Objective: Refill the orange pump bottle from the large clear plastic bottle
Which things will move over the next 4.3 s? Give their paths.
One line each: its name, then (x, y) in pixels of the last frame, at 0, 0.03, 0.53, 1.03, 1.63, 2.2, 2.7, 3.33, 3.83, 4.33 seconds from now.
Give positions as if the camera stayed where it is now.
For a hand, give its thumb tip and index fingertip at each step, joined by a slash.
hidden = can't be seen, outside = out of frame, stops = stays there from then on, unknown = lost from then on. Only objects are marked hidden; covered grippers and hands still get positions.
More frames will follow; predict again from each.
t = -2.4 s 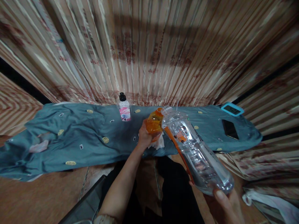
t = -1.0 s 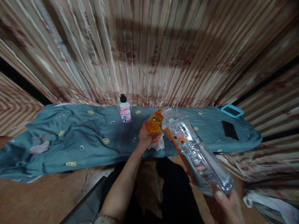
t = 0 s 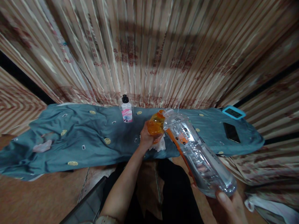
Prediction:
right hand: (212, 185)/(207, 169) (211, 184)/(207, 169) (213, 184)/(208, 168) (211, 184)/(207, 168) (213, 185)/(205, 173) (212, 184)/(208, 171) (218, 186)/(212, 165) (217, 186)/(210, 164) (215, 189)/(208, 164) (215, 189)/(209, 165)

